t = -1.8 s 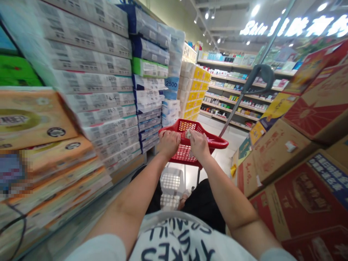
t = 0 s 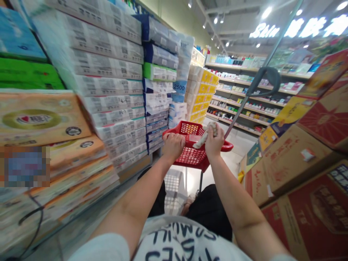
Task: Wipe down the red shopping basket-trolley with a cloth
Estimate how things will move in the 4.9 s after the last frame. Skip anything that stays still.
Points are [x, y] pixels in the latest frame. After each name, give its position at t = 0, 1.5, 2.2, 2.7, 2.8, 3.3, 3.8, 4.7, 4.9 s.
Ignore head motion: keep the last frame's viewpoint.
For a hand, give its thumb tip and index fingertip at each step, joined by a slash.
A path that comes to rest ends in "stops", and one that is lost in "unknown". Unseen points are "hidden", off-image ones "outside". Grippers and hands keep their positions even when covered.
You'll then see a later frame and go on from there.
small whitish patterned cloth: [207, 133] [192, 138] [199, 135] [189, 143] [194, 137] [190, 140] [188, 142] [197, 143] [195, 137]
right hand: [211, 128]/[214, 121] [190, 140]/[190, 132] [199, 134]/[199, 131] [191, 147]/[186, 137] [198, 141]/[193, 131] [190, 141]/[187, 138] [188, 141]/[186, 136] [198, 140]/[197, 136] [198, 138]/[196, 138]

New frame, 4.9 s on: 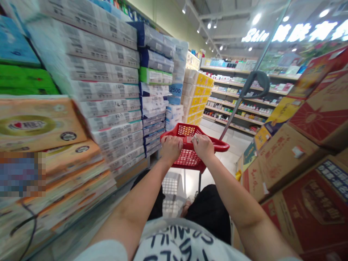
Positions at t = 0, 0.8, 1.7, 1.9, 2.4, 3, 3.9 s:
small whitish patterned cloth: [192, 139] [191, 139] [196, 140] [196, 144] [198, 141] [204, 141] [209, 142]
right hand: [195, 140]/[193, 139] [192, 142]/[190, 138] [197, 139]/[196, 137] [196, 143]/[194, 139] [197, 141]/[196, 138] [203, 141]/[202, 137] [208, 140]/[209, 143]

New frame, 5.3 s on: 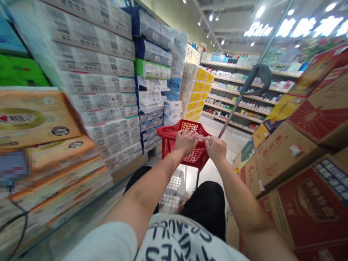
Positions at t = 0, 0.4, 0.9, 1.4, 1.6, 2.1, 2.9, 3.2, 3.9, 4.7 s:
small whitish patterned cloth: [209, 141] [208, 144] [210, 140] [214, 143] [216, 144] [213, 145] [209, 148] [208, 148] [209, 143] [207, 148]

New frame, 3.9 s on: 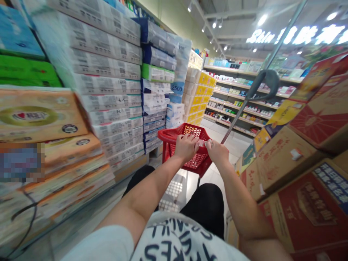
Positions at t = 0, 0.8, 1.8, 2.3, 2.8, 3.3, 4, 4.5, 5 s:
small whitish patterned cloth: [209, 144] [207, 149] [216, 146] [218, 146] [218, 152] [217, 153] [219, 147] [219, 149] [209, 153]
right hand: [208, 143]/[208, 146] [206, 146]/[205, 145] [213, 145]/[213, 148] [216, 144]/[215, 146] [216, 148]/[215, 147] [215, 148]/[215, 146] [216, 145]/[215, 149] [217, 148]/[215, 147] [210, 150]/[210, 146]

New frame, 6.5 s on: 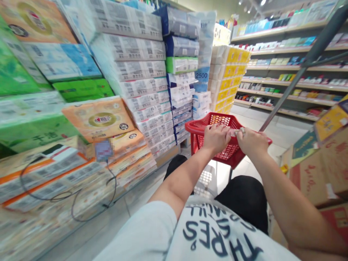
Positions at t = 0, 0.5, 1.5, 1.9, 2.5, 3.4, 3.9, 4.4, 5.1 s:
small whitish patterned cloth: [241, 133] [240, 132] [242, 138] [246, 137] [248, 137] [240, 134] [239, 134] [239, 139] [241, 135]
left hand: [231, 133]/[230, 128] [230, 133]/[230, 128] [230, 133]/[230, 128] [230, 133]/[229, 128] [226, 132]/[226, 127] [228, 132]/[231, 126] [230, 134]/[226, 136] stops
right hand: [239, 133]/[241, 136] [239, 132]/[241, 135] [240, 135]/[241, 134] [243, 135]/[244, 134] [243, 136]/[244, 136] [235, 134]/[236, 138] [236, 135]/[236, 140] [237, 140]/[236, 137] [237, 136]/[237, 138]

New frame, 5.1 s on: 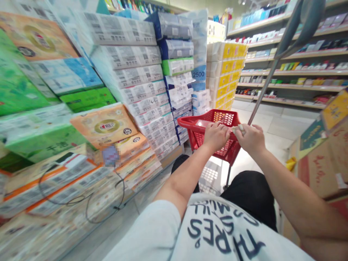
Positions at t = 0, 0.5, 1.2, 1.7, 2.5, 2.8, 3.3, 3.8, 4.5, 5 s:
small whitish patterned cloth: [240, 130] [242, 128] [236, 129] [234, 128] [234, 130] [228, 130] [228, 134] [227, 133] [222, 132] [217, 130]
left hand: [230, 131]/[227, 132] [227, 130]/[226, 132] [222, 126]/[222, 129] [221, 126]/[222, 128] [220, 127]/[221, 129] [219, 127]/[220, 129] [220, 126]/[222, 129] [218, 126]/[220, 130] [211, 123]/[217, 116] [205, 121]/[208, 117]
right hand: [237, 132]/[237, 134] [237, 129]/[237, 133] [231, 129]/[232, 133] [230, 128]/[232, 132] [229, 129]/[230, 131] [226, 130]/[226, 129] [226, 135]/[225, 129] [226, 134]/[224, 129] [222, 132]/[221, 131] [216, 131]/[214, 128]

